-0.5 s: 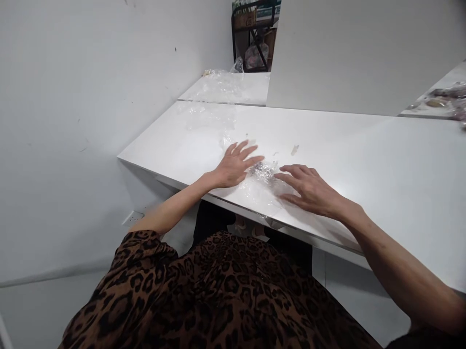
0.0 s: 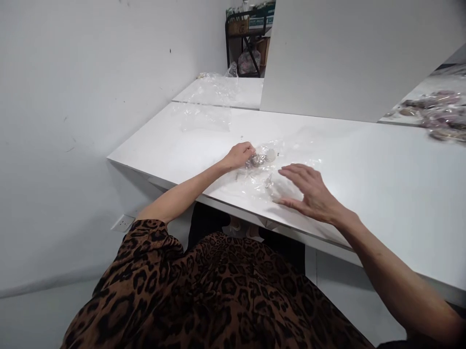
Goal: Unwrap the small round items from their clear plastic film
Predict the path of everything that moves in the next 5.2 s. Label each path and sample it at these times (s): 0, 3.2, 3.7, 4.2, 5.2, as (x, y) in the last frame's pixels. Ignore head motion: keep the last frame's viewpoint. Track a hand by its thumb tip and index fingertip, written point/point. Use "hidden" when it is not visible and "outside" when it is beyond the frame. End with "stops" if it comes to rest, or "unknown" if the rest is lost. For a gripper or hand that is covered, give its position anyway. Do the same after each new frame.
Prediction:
clear plastic film: (269, 174) (198, 166) (219, 85) (192, 99) (168, 111)
small round purplish item: (257, 159) hidden (291, 171) (293, 165) (442, 114)
left hand: (252, 151)/(251, 157) (273, 156)/(279, 159) (212, 77)/(216, 82) unknown
right hand: (278, 197)/(277, 173) (270, 49)/(248, 80) (286, 161)/(297, 155) (283, 170)/(295, 158) (460, 82)/(452, 87)

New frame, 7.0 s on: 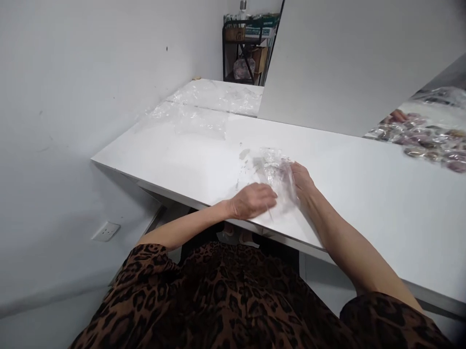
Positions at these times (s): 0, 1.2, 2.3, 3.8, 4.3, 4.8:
clear plastic film: (273, 176) (285, 197) (270, 169) (178, 126) hidden hidden
left hand: (273, 207)/(273, 206) (277, 152)/(261, 170) (267, 96)/(259, 119) (92, 76)/(118, 93) unknown

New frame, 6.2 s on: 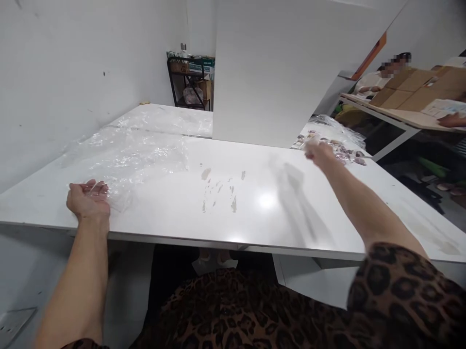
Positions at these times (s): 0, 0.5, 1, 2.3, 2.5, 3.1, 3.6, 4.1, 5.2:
clear plastic film: (131, 170) (133, 170) (194, 200) (147, 123) stops
clear plastic film: hidden hidden hidden (204, 144) (217, 151) (233, 179) (232, 187) (231, 186) (248, 198)
left hand: (76, 185)/(87, 188) (82, 177)/(94, 186) (151, 176)/(177, 180) (205, 149)/(197, 137) (213, 157)/(211, 147) (216, 168)/(214, 172) (198, 154)/(200, 158) (225, 192)/(221, 183) unknown
right hand: (301, 145)/(309, 143) (263, 180)/(265, 175) (191, 204)/(191, 183) (228, 192)/(223, 188) (233, 181)/(233, 175) (242, 170)/(249, 174) (240, 173)/(239, 170) (236, 177)/(237, 180) (253, 161)/(245, 172)

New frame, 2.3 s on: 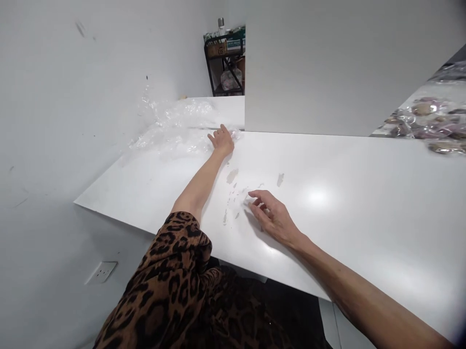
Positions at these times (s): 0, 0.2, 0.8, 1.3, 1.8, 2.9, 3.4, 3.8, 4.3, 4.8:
clear plastic film: (233, 136) (246, 145) (260, 186) (258, 198) (258, 195) (278, 220) (266, 185) (259, 173) (222, 190) (190, 190)
small round brown item: hidden hidden hidden hidden hidden (284, 211) (284, 211) (284, 211) (289, 204) (304, 205)
left hand: (233, 143)/(226, 128) (241, 153)/(240, 140) (239, 172)/(236, 177) (214, 157)/(219, 160) (251, 201)/(247, 188) unknown
right hand: (251, 205)/(246, 197) (260, 190)/(263, 180) (275, 175)/(286, 180) (271, 181)/(272, 174) (264, 186)/(267, 187) (289, 170)/(276, 181) (284, 168)/(283, 180) (284, 174)/(292, 170) (278, 214)/(276, 189) (291, 211)/(296, 187)

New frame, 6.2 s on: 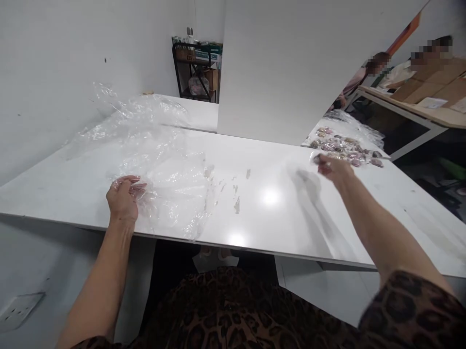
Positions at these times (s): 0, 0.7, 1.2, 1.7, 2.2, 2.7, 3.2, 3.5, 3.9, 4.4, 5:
clear plastic film: (169, 189) (187, 197) (196, 194) (183, 168) (176, 122) (172, 98) (147, 117) (147, 117) hidden hidden hidden
clear plastic film: hidden hidden hidden hidden hidden (220, 130) (215, 130) (227, 137) (237, 178) (239, 194) (249, 195)
left hand: (134, 184)/(135, 180) (152, 179)/(153, 180) (186, 204)/(183, 183) (190, 173)/(181, 178) unknown
right hand: (316, 148)/(316, 154) (239, 196)/(240, 175) (209, 189)/(210, 195) (235, 187)/(232, 181) (231, 186)/(228, 186) (231, 187)/(227, 189) (230, 188)/(227, 190) (241, 174)/(242, 171) (243, 173)/(245, 175) (248, 179)/(246, 179) (263, 160)/(252, 174)

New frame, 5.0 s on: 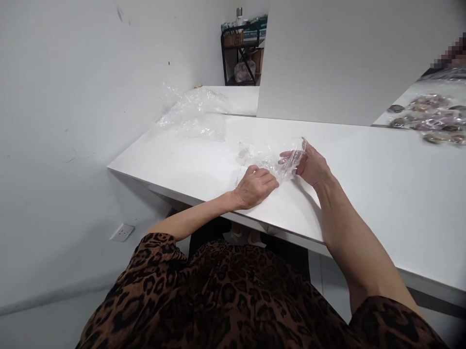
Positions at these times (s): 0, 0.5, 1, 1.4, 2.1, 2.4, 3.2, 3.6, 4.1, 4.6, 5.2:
clear plastic film: (271, 165) (275, 183) (290, 176) (289, 150) (295, 72) (279, 56) (184, 107) (165, 117) (183, 146) (191, 143) (196, 140)
small round beige item: hidden hidden hidden hidden (252, 171) (252, 171) (252, 171) (252, 171) (254, 167) (407, 126) hidden
left hand: (271, 184)/(273, 189) (275, 238)/(272, 238) (261, 177)/(263, 175) (260, 143)/(258, 132) (198, 4)/(249, 29) (210, 15)/(252, 11) unknown
right hand: (300, 138)/(286, 154) (278, 160)/(285, 165) (305, 118)/(300, 133) (317, 45)/(312, 70) unknown

